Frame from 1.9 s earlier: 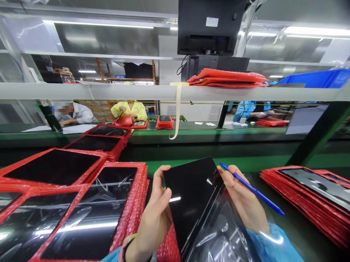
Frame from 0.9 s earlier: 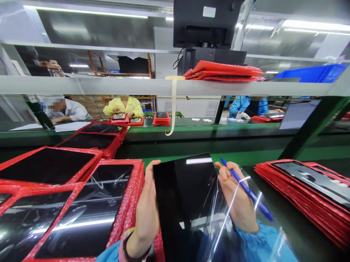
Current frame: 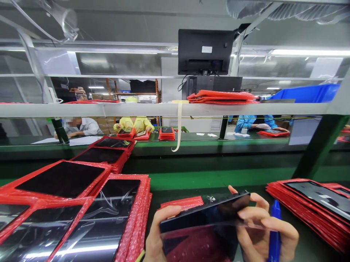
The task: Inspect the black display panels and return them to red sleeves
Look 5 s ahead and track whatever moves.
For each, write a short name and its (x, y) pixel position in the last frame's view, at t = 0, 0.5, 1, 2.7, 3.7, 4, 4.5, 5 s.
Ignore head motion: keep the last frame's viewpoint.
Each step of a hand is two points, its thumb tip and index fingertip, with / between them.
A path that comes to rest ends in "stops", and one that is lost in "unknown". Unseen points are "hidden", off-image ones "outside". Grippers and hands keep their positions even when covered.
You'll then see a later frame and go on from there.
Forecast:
blue pen: (275, 233) (246, 208) (225, 205) (231, 250) outside outside (231, 261) (245, 253)
black display panel: (205, 237) (195, 240) (191, 250) (162, 251) (106, 216) stops
red bubble-wrap sleeve: (183, 205) (183, 205) (183, 205) (158, 254) (108, 220) stops
right hand: (238, 217)/(263, 224) (227, 190)/(228, 186) (212, 197)/(210, 195) (217, 241)/(214, 234) (207, 251)/(209, 259) outside outside (217, 238)/(223, 254)

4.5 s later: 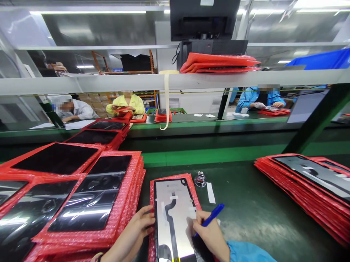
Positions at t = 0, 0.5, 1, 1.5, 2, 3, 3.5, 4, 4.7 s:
blue pen: (210, 218) (221, 213) (241, 197) (232, 184) (218, 183) (224, 185) (218, 186) (217, 184) (216, 181)
black display panel: (176, 222) (177, 219) (179, 196) (170, 183) (162, 181) (164, 183) (160, 182) (157, 178) (169, 176)
left hand: (156, 220)/(156, 208) (170, 205)/(168, 190) (157, 168)/(156, 161) (143, 156)/(143, 153) (137, 158)/(138, 154) (137, 162)/(137, 157) (137, 158)/(133, 158) (138, 160)/(141, 155) (174, 210)/(188, 202)
right hand: (192, 220)/(202, 227) (199, 202)/(203, 213) (215, 175)/(203, 173) (201, 170)/(202, 159) (197, 193)/(189, 162) (196, 178)/(191, 168) (191, 179)/(188, 168) (195, 165)/(197, 150) (199, 174)/(189, 162)

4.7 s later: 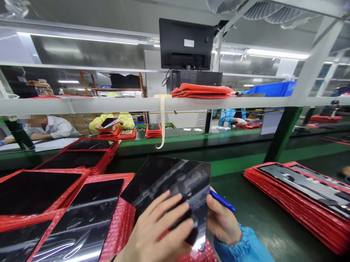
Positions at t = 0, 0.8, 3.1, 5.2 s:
blue pen: (221, 200) (236, 220) (199, 222) (231, 197)
black display panel: (172, 200) (179, 206) (151, 214) (187, 220)
left hand: (182, 241)/(197, 228) (125, 183)/(128, 183) (115, 205)/(114, 203) unknown
right hand: (205, 195)/(191, 182) (220, 217)/(196, 190) (169, 246)/(182, 180) (208, 185)/(215, 182)

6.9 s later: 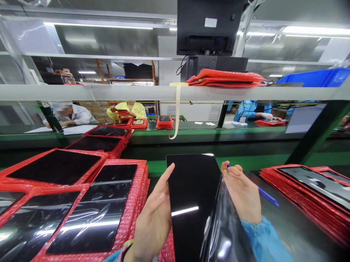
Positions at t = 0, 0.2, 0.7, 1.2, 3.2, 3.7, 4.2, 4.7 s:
blue pen: (257, 188) (255, 187) (243, 181) (229, 181) hidden hidden (215, 217) (226, 232)
black display panel: (197, 215) (195, 216) (195, 217) (201, 220) (186, 222) (191, 225) (132, 237) (96, 212)
red bubble-wrap sleeve: (168, 247) (168, 247) (168, 247) (168, 247) (187, 211) (189, 215) (133, 226) (97, 215)
left hand: (162, 188)/(172, 167) (162, 184)/(172, 164) (161, 179)/(171, 162) (177, 193)/(171, 166) (166, 211)/(165, 210) (176, 207)/(174, 200) (119, 196)/(119, 173) (88, 181)/(81, 167)
right hand: (232, 169)/(242, 170) (230, 169)/(240, 171) (218, 168)/(227, 164) (209, 176)/(216, 164) unknown

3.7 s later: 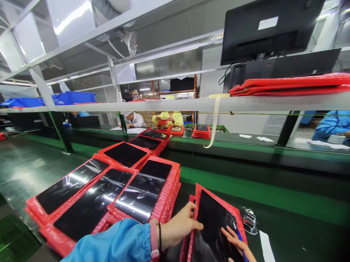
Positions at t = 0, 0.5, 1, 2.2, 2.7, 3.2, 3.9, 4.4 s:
blue pen: hidden (257, 258) outside outside outside outside (296, 254) (289, 248)
black display panel: (216, 233) (163, 208) (141, 188) (150, 182) stops
black display panel: hidden (216, 244) (216, 244) (219, 258) (217, 246) (224, 223) (212, 193) (209, 195)
red bubble-wrap sleeve: (218, 229) (166, 210) (142, 193) (154, 177) stops
left hand: (205, 219)/(203, 213) (157, 185)/(158, 168) (139, 168)/(136, 157) (198, 231)/(196, 221) (206, 230)/(202, 212) (198, 191)/(192, 177) (194, 173)/(189, 161) (193, 174)/(188, 162)

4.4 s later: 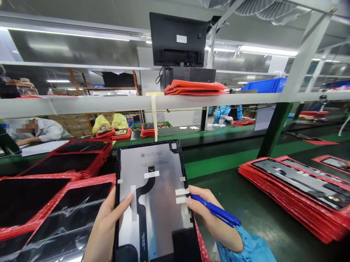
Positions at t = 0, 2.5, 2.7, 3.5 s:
blue pen: (214, 209) hidden hidden (213, 236)
black display panel: (155, 205) (185, 201) (165, 197) (134, 182)
left hand: (136, 187)/(131, 172) (137, 190)/(137, 194) (113, 190)/(115, 187) (81, 202)/(80, 202)

